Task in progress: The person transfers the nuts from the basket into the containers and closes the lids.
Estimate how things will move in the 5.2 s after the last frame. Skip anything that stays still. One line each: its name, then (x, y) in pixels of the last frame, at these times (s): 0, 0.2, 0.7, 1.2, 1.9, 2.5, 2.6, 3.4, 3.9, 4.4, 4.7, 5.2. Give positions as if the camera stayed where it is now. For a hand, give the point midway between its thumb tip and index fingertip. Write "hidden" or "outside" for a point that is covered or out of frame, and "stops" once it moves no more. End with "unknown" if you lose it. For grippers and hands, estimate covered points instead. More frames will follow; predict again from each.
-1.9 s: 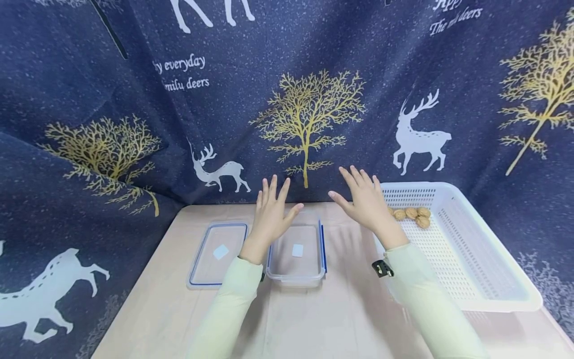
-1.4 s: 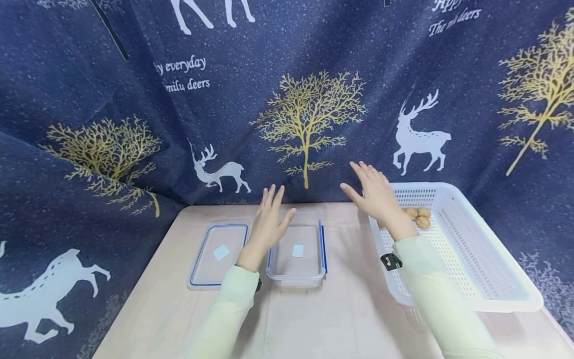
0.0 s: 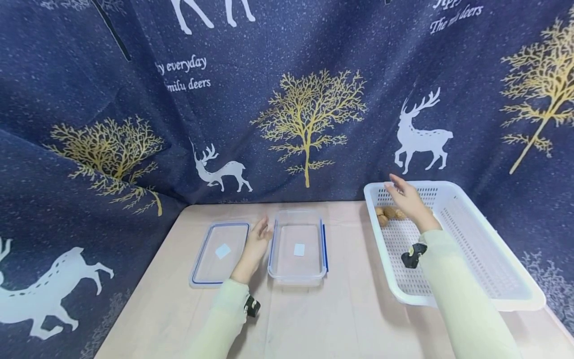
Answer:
brown walnut: (382, 220) (382, 220) (382, 220) (382, 220) (382, 220) (383, 217) (382, 215) (384, 198) (379, 184) (363, 173) (349, 172) (320, 183)
left hand: (268, 223) (270, 228) (271, 233) stops
right hand: (389, 178) (389, 184) (386, 201) (385, 214) (385, 220) (387, 216) (387, 214) (388, 197) (384, 183) (369, 170) (353, 170) (324, 182)

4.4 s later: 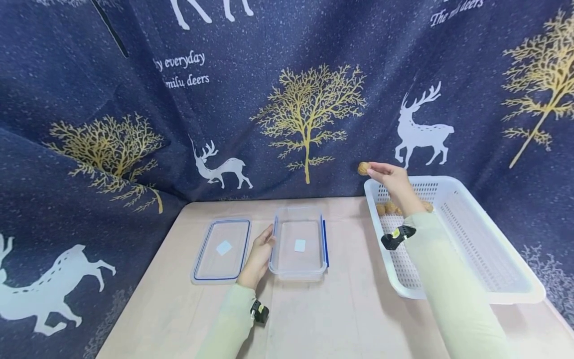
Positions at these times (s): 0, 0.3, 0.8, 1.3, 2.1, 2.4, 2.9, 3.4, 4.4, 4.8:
brown walnut: (363, 169) (349, 168) (320, 180) (301, 204) (285, 237) (283, 245) (282, 256) (283, 262) (291, 263) (291, 263)
right hand: (369, 166) (353, 166) (324, 178) (304, 203) (289, 236) (285, 244) (283, 256) (283, 255) (292, 213) (307, 193)

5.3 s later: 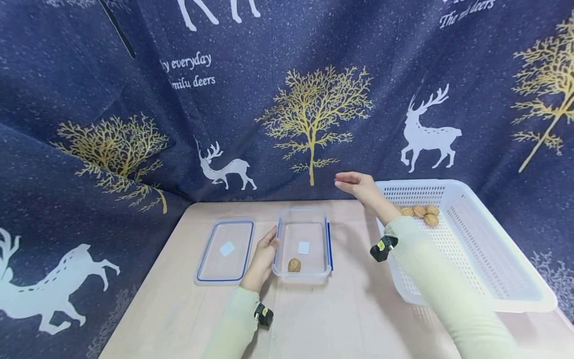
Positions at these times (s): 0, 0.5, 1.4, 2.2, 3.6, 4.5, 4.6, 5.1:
brown walnut: (430, 219) (430, 219) (430, 219) (430, 219) (431, 220) (422, 206) (420, 203) (413, 191)
right hand: (336, 180) (365, 172) (418, 183) (433, 201) (433, 217) (425, 202) (423, 200) (416, 189)

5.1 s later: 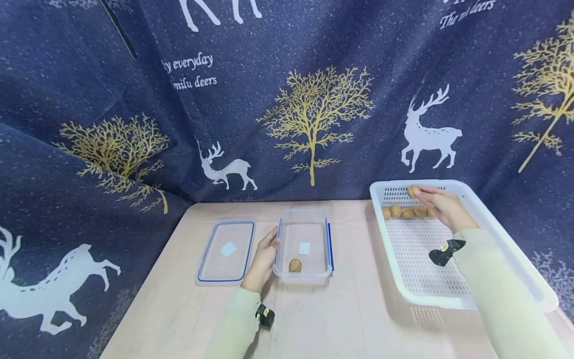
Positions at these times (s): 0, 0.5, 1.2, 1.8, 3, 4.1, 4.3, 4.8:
brown walnut: (413, 191) (401, 179) (369, 171) (338, 177) (306, 206) (291, 237) (289, 241) (287, 250)
right hand: (417, 189) (403, 176) (373, 169) (342, 176) (308, 204) (291, 236) (290, 240) (287, 250)

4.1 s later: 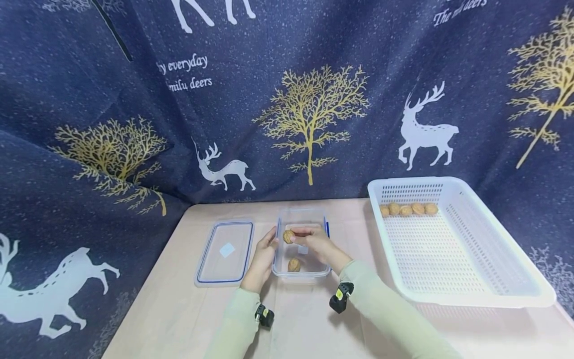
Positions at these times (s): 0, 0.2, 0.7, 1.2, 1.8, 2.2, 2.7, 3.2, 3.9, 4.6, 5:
brown walnut: (289, 236) (287, 241) (286, 250) (287, 254) stops
right hand: (289, 235) (288, 239) (285, 249) (287, 246) (290, 222) (300, 202) (323, 183) (349, 173) (388, 171) (424, 182) (431, 190)

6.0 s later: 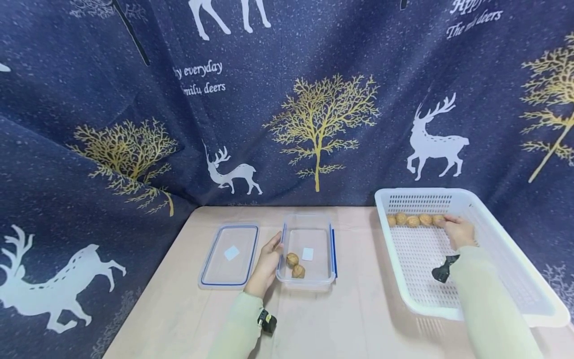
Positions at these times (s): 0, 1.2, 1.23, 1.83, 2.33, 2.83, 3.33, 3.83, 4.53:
brown walnut: (439, 220) (438, 220) (438, 219) (439, 208) (433, 199) (421, 191) (406, 182) (386, 177) (353, 176)
right hand: (443, 218) (441, 222) (442, 221) (440, 209) (433, 196) unknown

